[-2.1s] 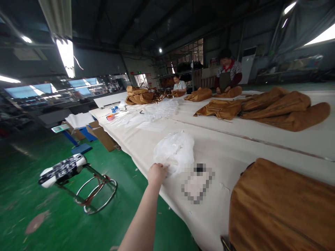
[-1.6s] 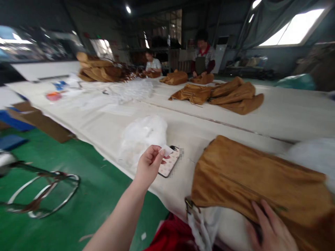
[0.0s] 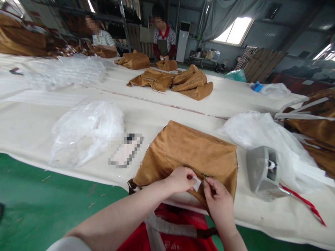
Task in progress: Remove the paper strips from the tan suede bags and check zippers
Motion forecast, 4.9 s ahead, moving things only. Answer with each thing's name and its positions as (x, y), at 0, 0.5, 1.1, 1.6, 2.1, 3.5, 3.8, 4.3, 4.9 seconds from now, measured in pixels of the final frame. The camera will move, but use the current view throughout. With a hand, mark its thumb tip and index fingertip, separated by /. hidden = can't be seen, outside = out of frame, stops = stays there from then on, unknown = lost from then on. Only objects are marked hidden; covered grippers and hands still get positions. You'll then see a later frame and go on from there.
small white paper strip: (197, 183) (200, 176) (199, 175) (200, 176) (199, 175) stops
piece of clear tape: hidden hidden hidden hidden hidden hidden hidden (278, 182) (281, 193)
left hand: (195, 182)/(198, 183) (200, 177)/(203, 183) (199, 175)/(202, 181) (197, 178)/(199, 180) (198, 175)/(201, 181) stops
right hand: (207, 183)/(205, 181) (204, 183)/(203, 181) (203, 177)/(201, 186) (204, 173)/(201, 180) (205, 176)/(201, 181) (198, 173)/(198, 182) (269, 181)/(268, 181) (280, 182)/(277, 182) (280, 196)/(279, 200)

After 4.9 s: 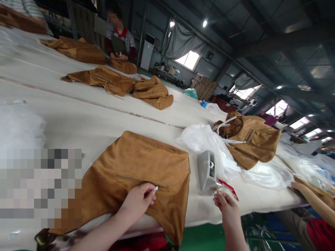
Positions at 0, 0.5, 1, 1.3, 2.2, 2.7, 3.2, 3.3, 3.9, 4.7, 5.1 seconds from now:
small white paper strip: (156, 188) (156, 190) (156, 192) (157, 192) (157, 193) (157, 193) (157, 192) (156, 193) (163, 191) hidden hidden
piece of clear tape: (218, 188) (193, 193) (158, 192) hidden hidden hidden hidden hidden hidden hidden hidden
left hand: (157, 190)/(157, 194) (153, 194)/(155, 187) (152, 196)/(157, 191) (155, 194)/(158, 195) (158, 198)/(157, 200) (155, 196)/(158, 191) (152, 202)/(159, 194) (153, 198)/(157, 196) (163, 183)/(161, 182) (166, 183)/(162, 181) (167, 182)/(166, 179)
right hand: (217, 191)/(217, 194) (193, 195)/(193, 200) (158, 193)/(159, 201) (155, 195)/(155, 199) (160, 194)/(159, 198) (158, 195)/(160, 201) (160, 192)/(158, 199) (157, 192)/(160, 205) (164, 195)/(163, 199) (166, 184)/(167, 190) (167, 189)/(166, 193)

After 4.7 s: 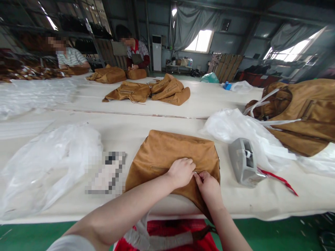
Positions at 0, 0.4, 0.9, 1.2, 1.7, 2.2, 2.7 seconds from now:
tan suede bag: (175, 160) (175, 161) (173, 162) (173, 162) (176, 163) (182, 164) (175, 163)
left hand: (195, 174)/(192, 172) (196, 173)/(195, 171) (195, 167)/(195, 165) (189, 185)/(192, 161) (179, 191)/(174, 154) (168, 189)/(169, 161) (132, 155)/(141, 152)
right hand: (197, 175)/(198, 181) (198, 180)/(198, 183) (198, 180)/(198, 183) (197, 181)/(196, 181) (192, 177)/(189, 175) (200, 179)/(199, 179) (188, 187)/(179, 171)

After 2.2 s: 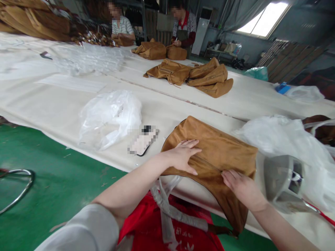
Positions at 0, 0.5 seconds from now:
left hand: (196, 173)/(201, 149) (170, 132)/(175, 132)
right hand: (226, 177)/(223, 177) (211, 180)/(207, 162)

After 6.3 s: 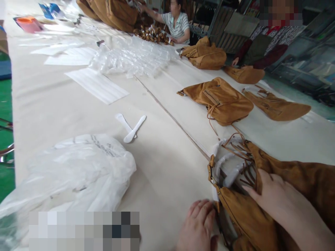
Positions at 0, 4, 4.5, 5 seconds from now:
tan suede bag: (288, 209) hidden hidden outside

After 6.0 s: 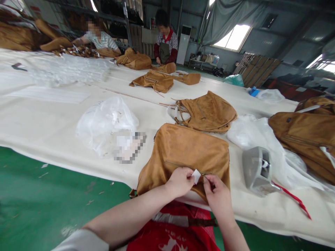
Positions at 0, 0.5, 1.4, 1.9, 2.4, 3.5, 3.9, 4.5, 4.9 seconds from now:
piece of clear tape: hidden hidden hidden hidden hidden hidden hidden (269, 180) (270, 191)
left hand: (193, 179)/(198, 184) (199, 180)/(202, 184) (195, 176)/(197, 179) (193, 177)/(196, 177) (194, 172)/(198, 177) (195, 172)/(197, 179) (194, 176)/(195, 179) stops
right hand: (206, 179)/(204, 179) (202, 182)/(200, 178) (198, 176)/(196, 183) (201, 173)/(196, 178) (198, 174)/(195, 182) (196, 171)/(196, 182) (258, 178)/(255, 179) (276, 183)/(276, 186) (269, 192)/(268, 197)

